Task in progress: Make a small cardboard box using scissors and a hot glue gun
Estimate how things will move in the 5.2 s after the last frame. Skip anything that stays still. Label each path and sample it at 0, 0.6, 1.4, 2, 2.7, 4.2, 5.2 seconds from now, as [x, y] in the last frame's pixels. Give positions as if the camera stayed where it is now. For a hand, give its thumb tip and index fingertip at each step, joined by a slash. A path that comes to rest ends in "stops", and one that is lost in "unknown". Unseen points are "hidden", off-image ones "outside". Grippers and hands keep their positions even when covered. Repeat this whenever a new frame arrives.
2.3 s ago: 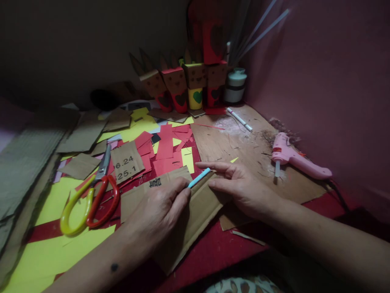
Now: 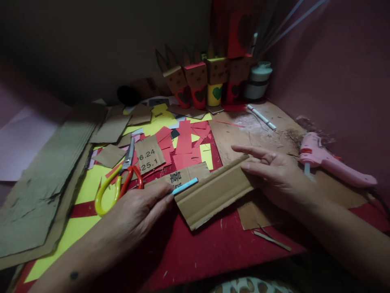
brown cardboard strip: [214, 192] [214, 192] [215, 192] [215, 192] [215, 192] [217, 182] [193, 166]
light blue craft knife: [184, 187] [185, 187] [184, 187] [184, 187] [184, 188] [189, 136] [180, 134]
left hand: [178, 197]/[191, 186] [181, 191]/[194, 185] [180, 194]/[194, 190] [179, 193]/[192, 195] [179, 194]/[192, 196] [182, 132]/[182, 129] [182, 152]/[179, 168]
right hand: [237, 165]/[232, 148] [238, 165]/[232, 148] [237, 165]/[231, 148] [238, 165]/[232, 149] [238, 165]/[232, 149] [245, 156]/[236, 147] [214, 152]/[211, 157]

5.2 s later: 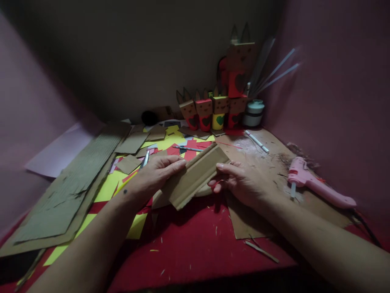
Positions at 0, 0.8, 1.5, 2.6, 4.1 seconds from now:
brown cardboard strip: [196, 175] [205, 188] [207, 186] [199, 156] [198, 162]
left hand: [189, 163]/[185, 176] [200, 173]/[194, 175] [198, 172]/[192, 173] [196, 165]/[195, 157] [195, 169]/[197, 179]
right hand: [214, 165]/[211, 169] [213, 169]/[207, 169] [215, 166]/[220, 174] [205, 154]/[203, 159] [199, 164]/[205, 171]

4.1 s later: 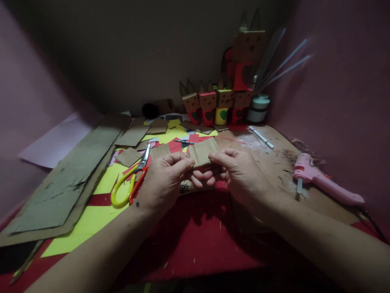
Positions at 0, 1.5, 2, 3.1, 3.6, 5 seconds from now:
brown cardboard strip: [204, 154] [204, 159] [207, 173] [207, 158] [207, 160] [208, 163]
left hand: [201, 161]/[203, 171] [203, 160]/[196, 146] [204, 163]/[199, 147] [202, 165]/[199, 154] [199, 164]/[199, 158] [202, 164]/[202, 162]
right hand: [204, 155]/[211, 163] [214, 159]/[219, 149] [215, 159]/[219, 149] [213, 166]/[215, 149] [214, 164]/[217, 156] [215, 162]/[219, 159]

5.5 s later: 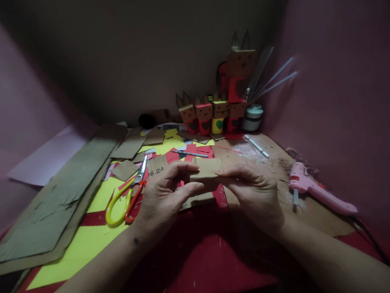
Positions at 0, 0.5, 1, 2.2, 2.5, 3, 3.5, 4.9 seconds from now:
brown cardboard strip: [205, 173] [208, 169] [209, 168] [207, 171] [211, 157] [200, 159] stops
left hand: [201, 181]/[197, 169] [201, 182]/[194, 163] [198, 183]/[201, 179] [189, 192]/[202, 187] [199, 177]/[190, 169] [200, 171]/[193, 191] [202, 177]/[204, 178] [204, 177]/[188, 174]
right hand: [218, 177]/[219, 175] [222, 180]/[219, 179] [222, 181]/[218, 181] [214, 170]/[207, 193] [212, 170]/[212, 182] [209, 183]/[217, 162] [210, 176]/[213, 177] [208, 176]/[226, 175]

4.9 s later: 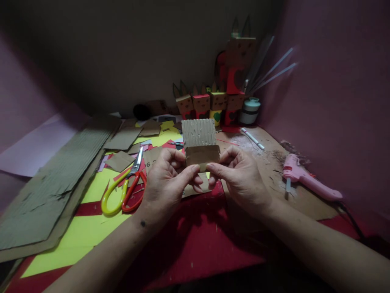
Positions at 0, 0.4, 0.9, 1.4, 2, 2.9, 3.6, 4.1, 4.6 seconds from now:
brown cardboard strip: [201, 146] [202, 146] [198, 145] [197, 150] [208, 158] [201, 163] [203, 167] [204, 177] [210, 175]
left hand: [202, 165]/[186, 162] [201, 166]/[184, 153] [207, 170]/[197, 157] [211, 174]/[199, 164] [212, 169]/[210, 162] [203, 165]/[203, 158] [205, 169]/[203, 160] [205, 171]/[200, 169] [211, 172]/[203, 168]
right hand: [205, 164]/[224, 163] [199, 169]/[200, 176] [201, 168]/[203, 179] [200, 166]/[209, 180] [208, 162]/[207, 169] [205, 165]/[204, 169] [210, 172]/[199, 160] [211, 171]/[209, 167] [217, 172]/[212, 169]

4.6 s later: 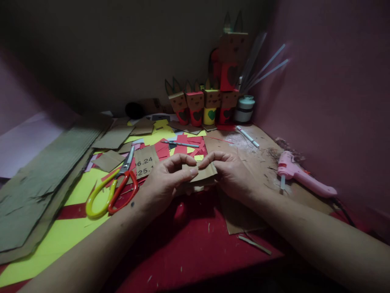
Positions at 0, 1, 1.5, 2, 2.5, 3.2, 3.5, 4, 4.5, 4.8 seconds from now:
brown cardboard strip: [201, 173] [197, 171] [198, 174] [199, 180] [192, 178] [194, 168] stops
left hand: [202, 170]/[194, 166] [198, 167]/[193, 168] [198, 172]/[195, 176] [198, 168]/[197, 179] [194, 165]/[190, 174] [196, 166]/[192, 169] [196, 167]/[189, 168] [187, 165]/[189, 159] [186, 163]/[193, 159] [194, 183]/[194, 160]
right hand: [208, 171]/[204, 167] [198, 171]/[198, 158] [195, 165]/[197, 170] [194, 169]/[200, 174] [193, 169]/[195, 179] [198, 164]/[196, 171] [196, 165]/[194, 167] [194, 179]/[193, 150] [192, 183]/[191, 154] [193, 180]/[192, 154]

